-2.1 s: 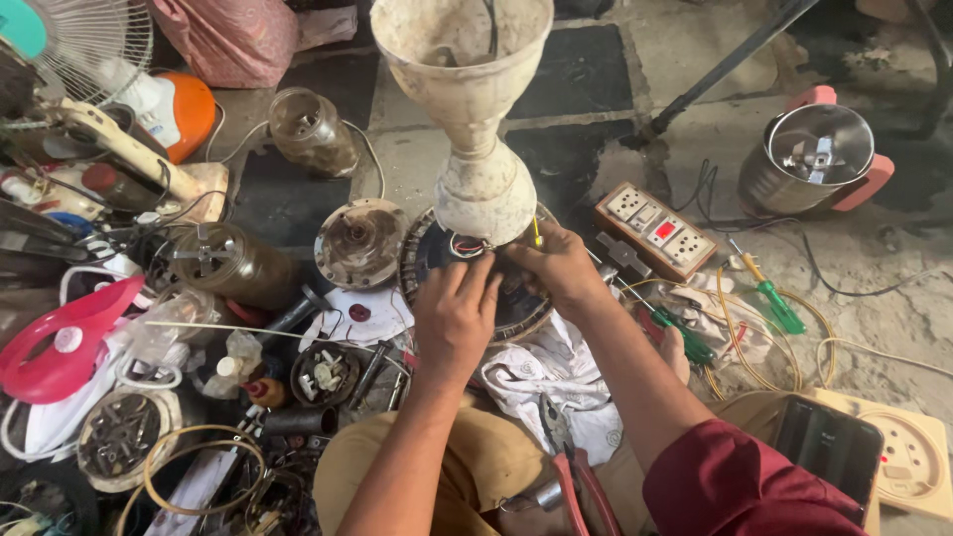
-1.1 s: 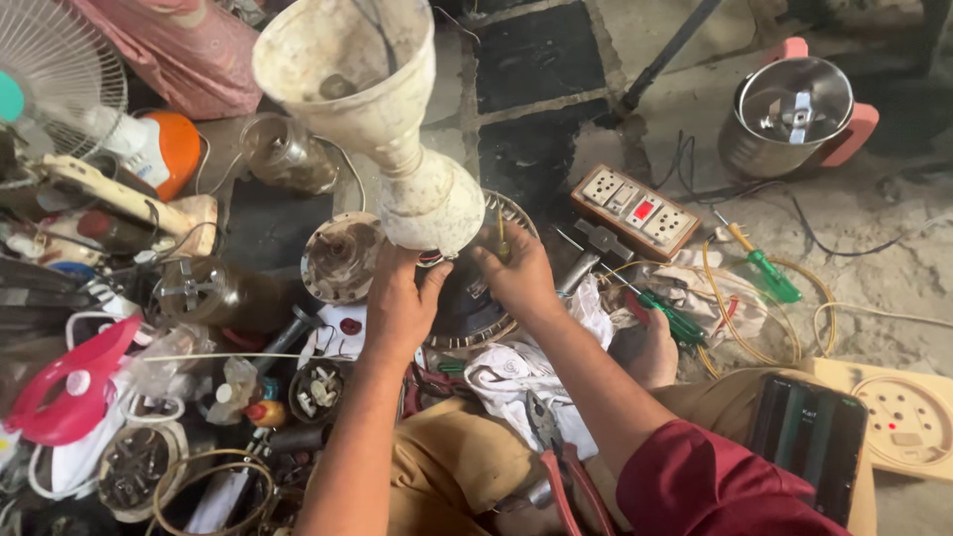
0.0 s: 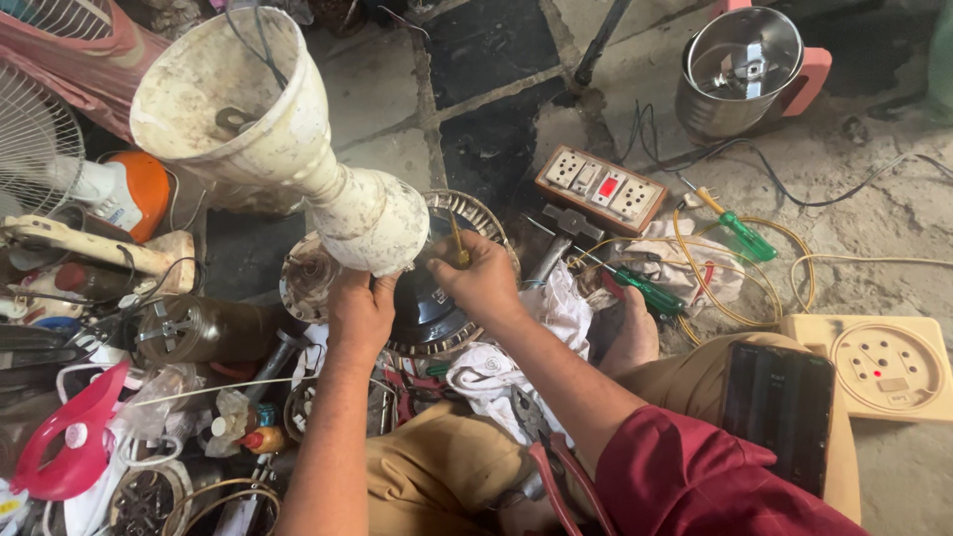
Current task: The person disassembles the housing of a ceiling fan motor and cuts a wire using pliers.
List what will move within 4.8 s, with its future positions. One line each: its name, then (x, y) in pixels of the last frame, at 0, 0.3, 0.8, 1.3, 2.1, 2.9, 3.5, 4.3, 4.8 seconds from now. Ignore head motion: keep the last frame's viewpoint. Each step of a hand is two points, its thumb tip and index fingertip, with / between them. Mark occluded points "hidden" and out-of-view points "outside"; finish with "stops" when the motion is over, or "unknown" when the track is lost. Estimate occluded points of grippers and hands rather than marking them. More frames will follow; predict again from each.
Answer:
left hand: (396, 265)/(387, 249) (395, 265)/(386, 250) (395, 267)/(384, 247) (401, 269)/(385, 249) (398, 283)/(364, 259) (421, 288)/(417, 291) (390, 252)/(381, 233) (393, 251)/(379, 227) (394, 252)/(388, 233)

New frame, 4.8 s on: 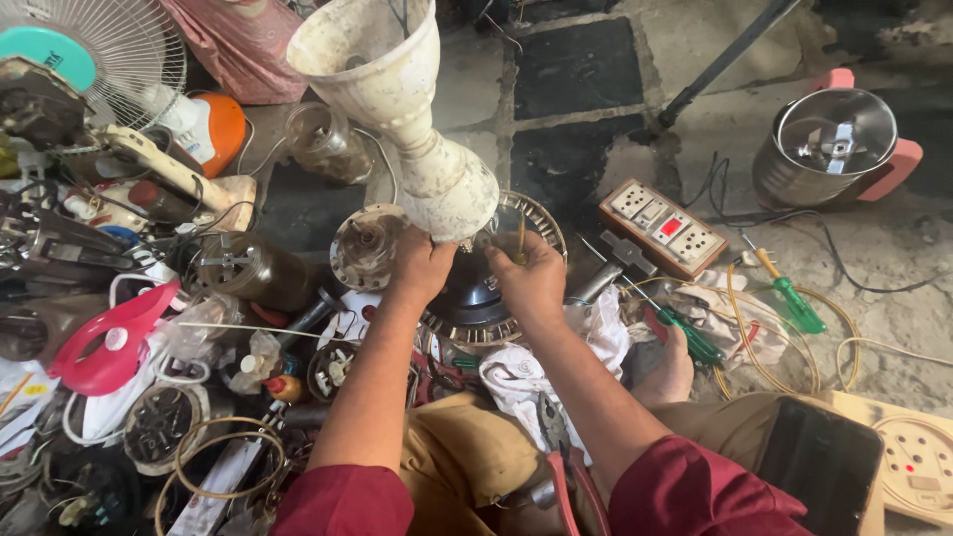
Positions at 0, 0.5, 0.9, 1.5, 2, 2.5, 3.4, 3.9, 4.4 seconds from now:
ceiling fan motor with cream canopies: (418, 149) (420, 146) (422, 148) (429, 148) (433, 149) (443, 152) (428, 159) stops
left hand: (460, 231)/(457, 212) (460, 228)/(456, 210) (462, 230)/(457, 215) (465, 229)/(458, 207) (441, 246)/(425, 234) (473, 269)/(464, 265) (460, 265)/(450, 223) stops

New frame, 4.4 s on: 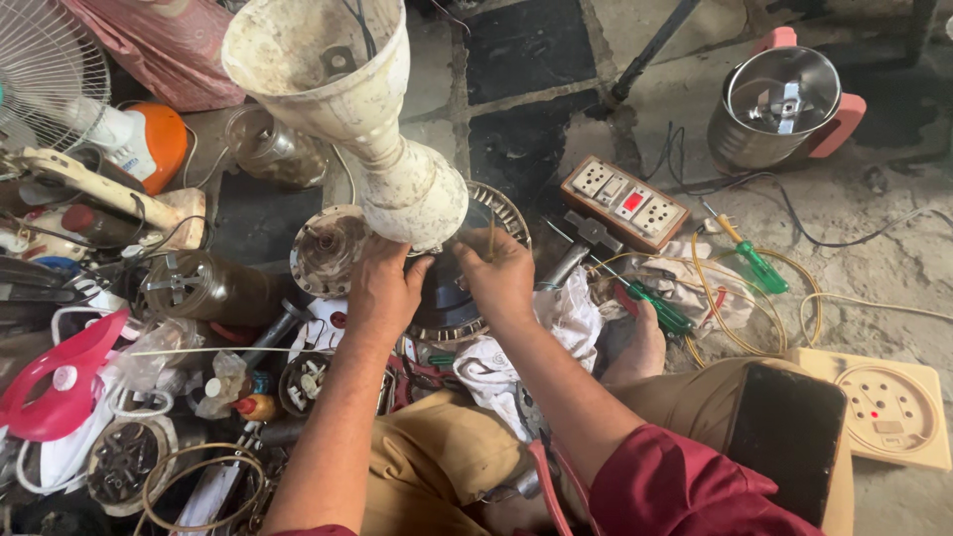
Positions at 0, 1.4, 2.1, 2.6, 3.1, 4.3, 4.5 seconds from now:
small yellow screwdriver: (491, 243) (489, 222) (489, 268) (478, 280) (475, 271) (467, 269) (467, 270)
left hand: (430, 260)/(422, 227) (435, 255)/(413, 225) (441, 234)/(436, 199) (444, 223)/(444, 190) (449, 215)/(447, 184) stops
right hand: (457, 245)/(461, 239) (455, 235)/(459, 225) (487, 289)/(492, 259) (484, 294)/(482, 273) (491, 283)/(480, 270) (479, 279)/(471, 275) (483, 279)/(471, 276)

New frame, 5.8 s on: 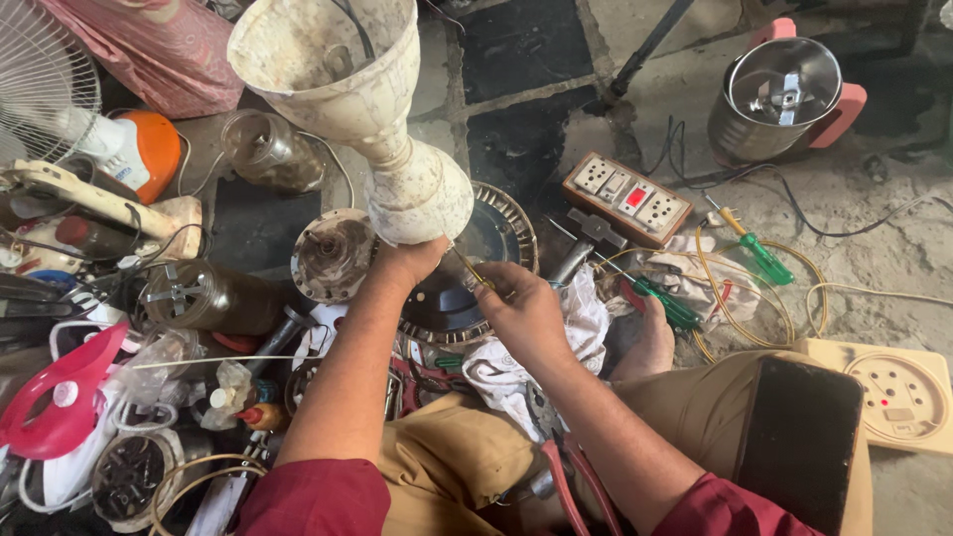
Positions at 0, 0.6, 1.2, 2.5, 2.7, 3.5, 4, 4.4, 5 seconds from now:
small yellow screwdriver: (475, 274) (479, 276) (477, 275) (500, 230) (492, 215) (495, 227) (495, 224) (497, 222) (485, 277)
left hand: (450, 216)/(447, 190) (450, 216)/(448, 187) (451, 216)/(448, 188) (453, 232)/(447, 198) (458, 258)/(450, 223) (446, 259)/(433, 231) (441, 258)/(431, 220) (453, 264)/(450, 220) (461, 266)/(440, 212)
right hand: (479, 288)/(480, 271) (482, 288)/(481, 269) (479, 289)/(483, 271) (475, 243)/(470, 241) (460, 230)/(460, 226) (458, 238)/(464, 233) (466, 241)/(460, 237) (475, 238)/(464, 240) (503, 298)/(494, 279)

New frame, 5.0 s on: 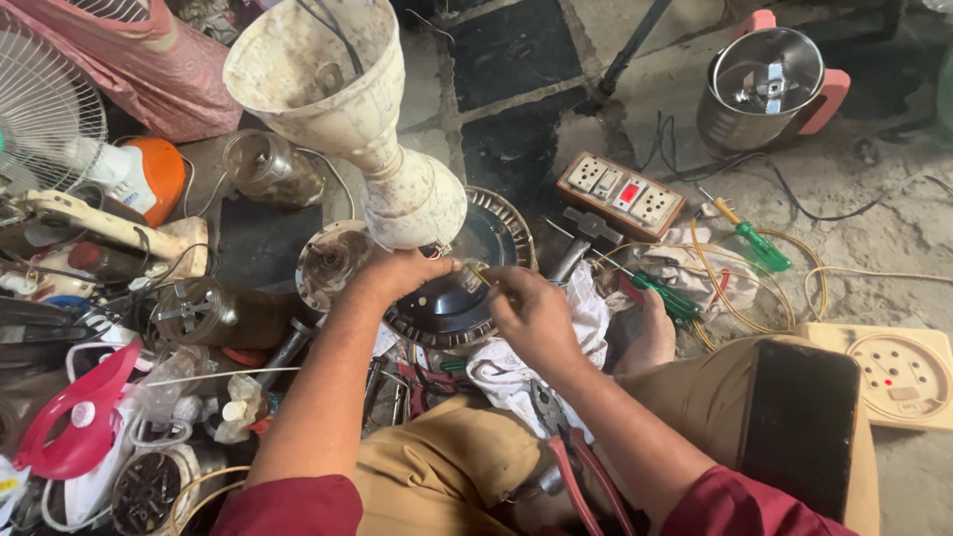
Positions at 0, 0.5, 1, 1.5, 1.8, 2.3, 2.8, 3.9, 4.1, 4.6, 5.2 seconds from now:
small yellow screwdriver: (479, 275) (486, 292) (481, 286) (465, 270) (467, 271) (461, 262) (463, 264) (469, 195) hidden hidden hidden
left hand: (457, 267)/(435, 215) (453, 266)/(434, 214) (456, 263)/(436, 212) (454, 263)/(434, 214) (454, 261)/(437, 215) (456, 262)/(435, 213) (454, 261)/(439, 216) (446, 263)/(433, 226) (444, 267)/(431, 233) (424, 262)/(427, 228) (443, 265)/(426, 233)
right hand: (498, 295)/(489, 277) (481, 300)/(478, 271) (480, 291)/(475, 269) (468, 280)/(473, 275) (469, 286)/(474, 268) (485, 293)/(472, 270) (471, 273)/(470, 279) (458, 227)/(461, 197) (446, 230)/(444, 194) (447, 219)/(437, 213) (460, 213)/(450, 194)

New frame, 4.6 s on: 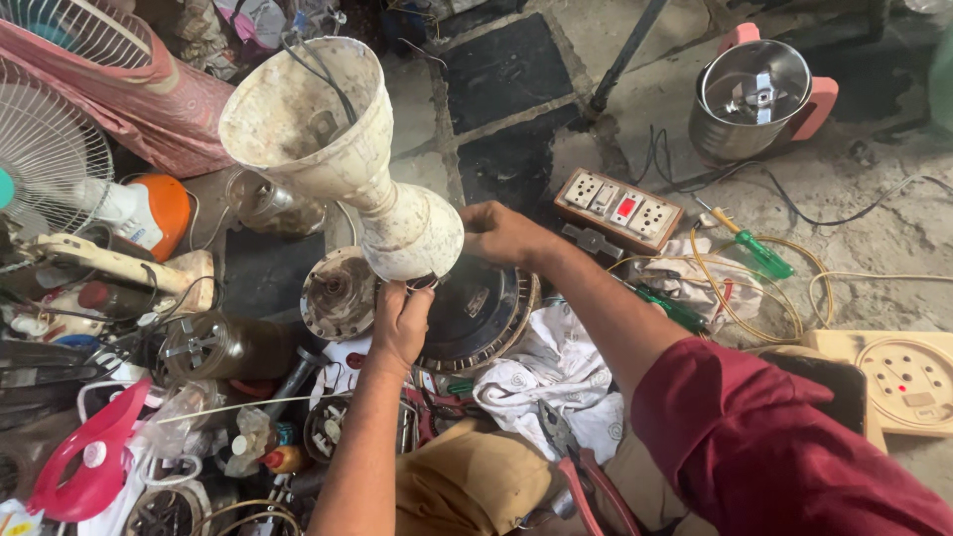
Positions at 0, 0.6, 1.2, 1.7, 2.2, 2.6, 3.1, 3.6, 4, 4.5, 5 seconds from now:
small yellow screwdriver: hidden hidden (470, 236) (484, 241) (489, 255) (486, 257) (488, 247) (489, 247) (489, 247) (492, 286) (470, 281)
left hand: (428, 289)/(430, 254) (447, 290)/(429, 259) stops
right hand: (450, 244)/(439, 238) (462, 239)/(451, 221) (459, 253)/(461, 238) (457, 256)/(451, 245) (457, 261)/(460, 262) (457, 263)/(459, 263) (452, 256)/(456, 255) (450, 256)/(458, 261) (449, 257)/(457, 257) (488, 316)/(489, 286) (451, 286)/(463, 277)

